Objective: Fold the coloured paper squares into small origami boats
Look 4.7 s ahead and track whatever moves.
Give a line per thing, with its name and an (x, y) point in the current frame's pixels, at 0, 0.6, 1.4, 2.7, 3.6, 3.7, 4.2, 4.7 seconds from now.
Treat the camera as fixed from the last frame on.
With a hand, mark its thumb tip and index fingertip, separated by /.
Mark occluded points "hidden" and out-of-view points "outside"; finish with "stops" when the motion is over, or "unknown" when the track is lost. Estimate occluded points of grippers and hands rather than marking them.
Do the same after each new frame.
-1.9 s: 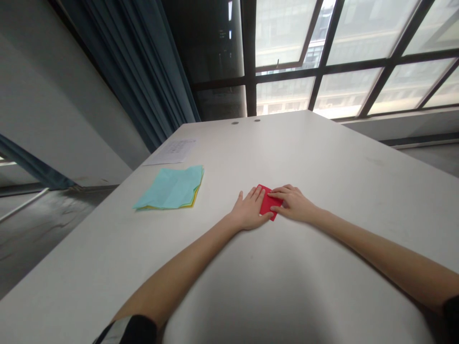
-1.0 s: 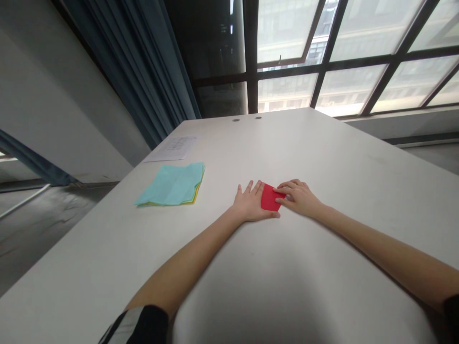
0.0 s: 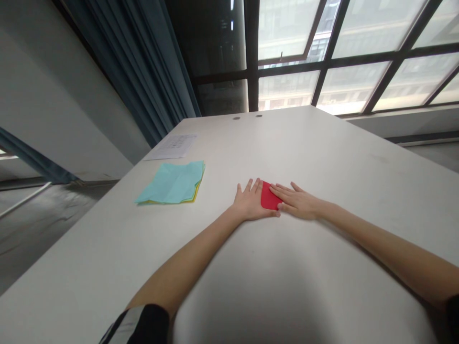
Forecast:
right hand: (278, 206)/(269, 189) (286, 195)/(278, 185) (290, 197)/(286, 187) (287, 201)/(280, 199) (287, 199)/(287, 197) (288, 198)/(288, 197) (288, 198)/(288, 197) (288, 203)/(276, 200)

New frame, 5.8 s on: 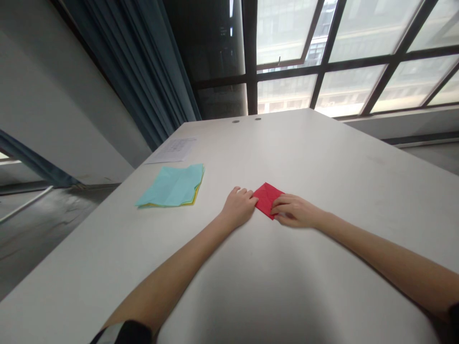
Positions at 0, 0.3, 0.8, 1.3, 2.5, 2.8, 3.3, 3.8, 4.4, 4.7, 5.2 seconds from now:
red paper square: (268, 201) (268, 201) (266, 194) (265, 183) (263, 192) (263, 199) (266, 199) (267, 199) (268, 203) (265, 203) (264, 204)
left hand: (254, 203)/(255, 203) (251, 200)/(246, 199) (253, 194)/(250, 195) (256, 192)/(245, 182) (242, 191)/(245, 187) (253, 202)/(254, 202) (253, 201)/(253, 196) (253, 202)/(252, 196) (250, 206)/(258, 205) (259, 207)/(258, 202) (260, 208)/(259, 204)
right hand: (278, 217)/(272, 218) (276, 217)/(273, 218) (276, 213)/(271, 210) (275, 195)/(284, 179) (276, 199)/(271, 199) (269, 220)/(265, 214) (280, 196)/(277, 190) (282, 197)/(279, 191) (289, 199)/(281, 200) (273, 203)/(273, 201) (269, 211)/(264, 202)

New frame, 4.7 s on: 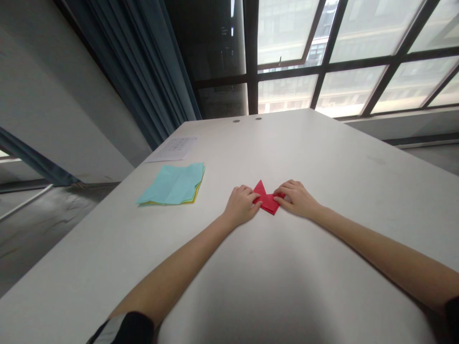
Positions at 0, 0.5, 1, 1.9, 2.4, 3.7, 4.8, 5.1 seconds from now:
left hand: (261, 202)/(260, 198) (262, 203)/(261, 199) (260, 205)/(250, 202) (255, 203)/(253, 192) (249, 196)/(252, 190) (261, 206)/(265, 203) (258, 203)/(256, 203) (256, 199)/(256, 198)
right hand: (275, 199)/(275, 197) (271, 206)/(266, 198) (276, 198)/(283, 199) (271, 207)/(264, 204) (273, 207)/(264, 204) (275, 206)/(268, 203) (276, 213)/(270, 216) (278, 212)/(268, 214)

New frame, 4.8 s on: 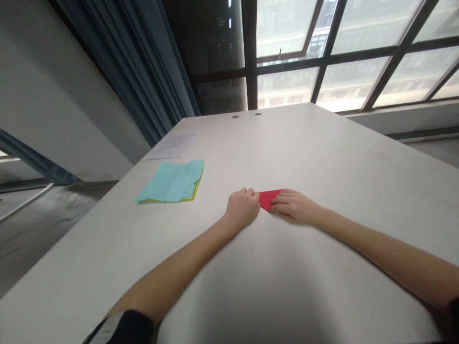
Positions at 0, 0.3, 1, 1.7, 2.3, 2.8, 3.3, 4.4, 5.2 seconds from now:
left hand: (257, 201)/(255, 201) (255, 196)/(255, 195) (268, 195)/(264, 180) (267, 190)/(259, 181) (266, 193)/(258, 182) (261, 197)/(259, 181) (260, 199)/(256, 183) (268, 203)/(267, 192) (260, 201)/(264, 191)
right hand: (276, 210)/(269, 213) (278, 210)/(267, 212) (276, 197)/(264, 193) (268, 199)/(265, 188) (268, 201)/(263, 191) (273, 199)/(265, 190) (275, 195)/(267, 187) (277, 193)/(270, 188) (277, 193)/(271, 185)

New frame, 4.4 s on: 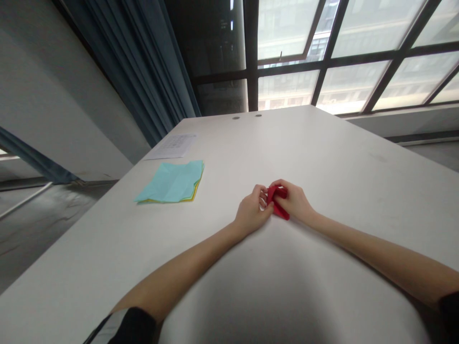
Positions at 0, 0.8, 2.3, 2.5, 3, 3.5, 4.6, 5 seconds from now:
red paper square: (277, 201) (274, 200) (268, 200) stops
left hand: (270, 205)/(269, 195) (262, 203)/(265, 193) (257, 202)/(264, 192) (261, 201)/(262, 193) (263, 200)/(266, 198) (271, 207)/(268, 188) (266, 208)/(265, 199) (260, 202)/(265, 198)
right hand: (278, 195)/(271, 191) (278, 195)/(272, 187) (280, 201)/(275, 194) (277, 203)/(274, 197) (272, 201)/(268, 198) (275, 205)/(272, 197) (279, 202)/(273, 197) (278, 201)/(273, 201)

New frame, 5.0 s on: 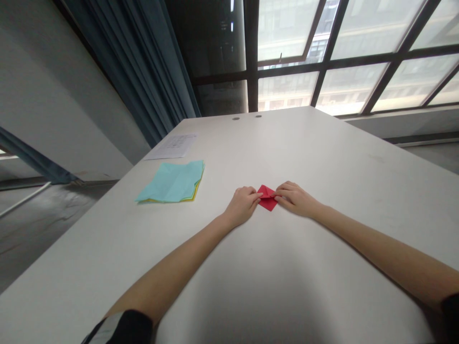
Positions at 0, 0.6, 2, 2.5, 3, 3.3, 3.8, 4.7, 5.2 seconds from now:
left hand: (260, 200)/(264, 196) (256, 197)/(263, 188) (261, 200)/(261, 202) (259, 194)/(265, 189) (259, 196)/(263, 194) (263, 200)/(269, 198) (254, 202)/(260, 201) (258, 198)/(260, 198) (256, 190)/(258, 188)
right hand: (277, 199)/(272, 198) (276, 193)/(272, 186) (276, 196)/(272, 198) (277, 191)/(272, 185) (276, 192)/(270, 193) (273, 194)/(269, 193) (278, 194)/(270, 192) (280, 198)/(271, 194) (278, 188)/(274, 186)

